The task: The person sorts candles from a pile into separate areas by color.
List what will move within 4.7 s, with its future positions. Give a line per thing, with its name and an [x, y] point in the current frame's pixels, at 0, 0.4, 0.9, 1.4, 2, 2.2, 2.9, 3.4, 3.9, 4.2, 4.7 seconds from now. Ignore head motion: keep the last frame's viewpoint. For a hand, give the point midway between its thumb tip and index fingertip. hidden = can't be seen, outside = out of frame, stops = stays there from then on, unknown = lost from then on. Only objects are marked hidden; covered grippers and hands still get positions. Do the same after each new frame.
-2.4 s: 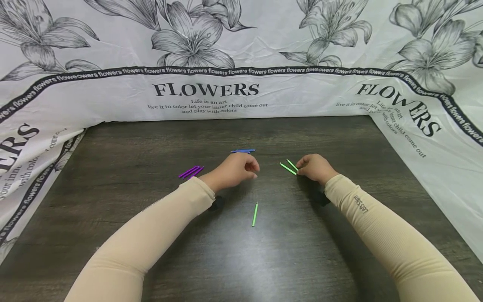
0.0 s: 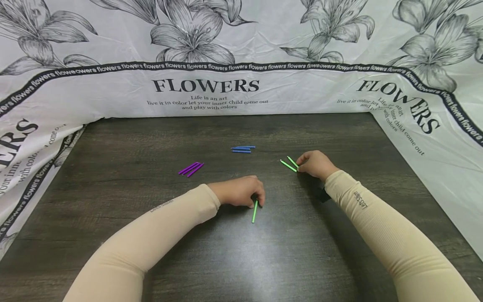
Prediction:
green candle: [255, 211] [255, 211] [257, 211] [258, 212] [260, 211] [261, 209] [264, 194] [271, 184] [277, 177] [280, 174] [283, 173]
left hand: [254, 208] [254, 209] [254, 209] [253, 210] [254, 208] [254, 207] [256, 193] [264, 183] [271, 176] [273, 173] [278, 172]

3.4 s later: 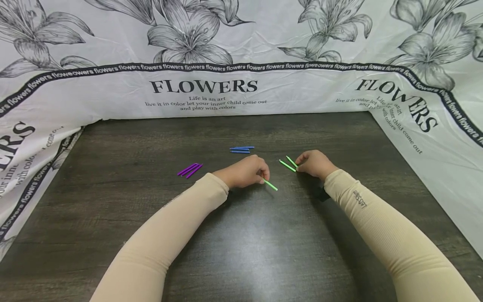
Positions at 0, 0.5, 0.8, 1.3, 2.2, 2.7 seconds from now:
green candle: [270, 185] [276, 177] [279, 174] [282, 173] [286, 172] [288, 171]
left hand: [263, 184] [270, 176] [272, 173] [276, 172] [279, 170] [281, 168]

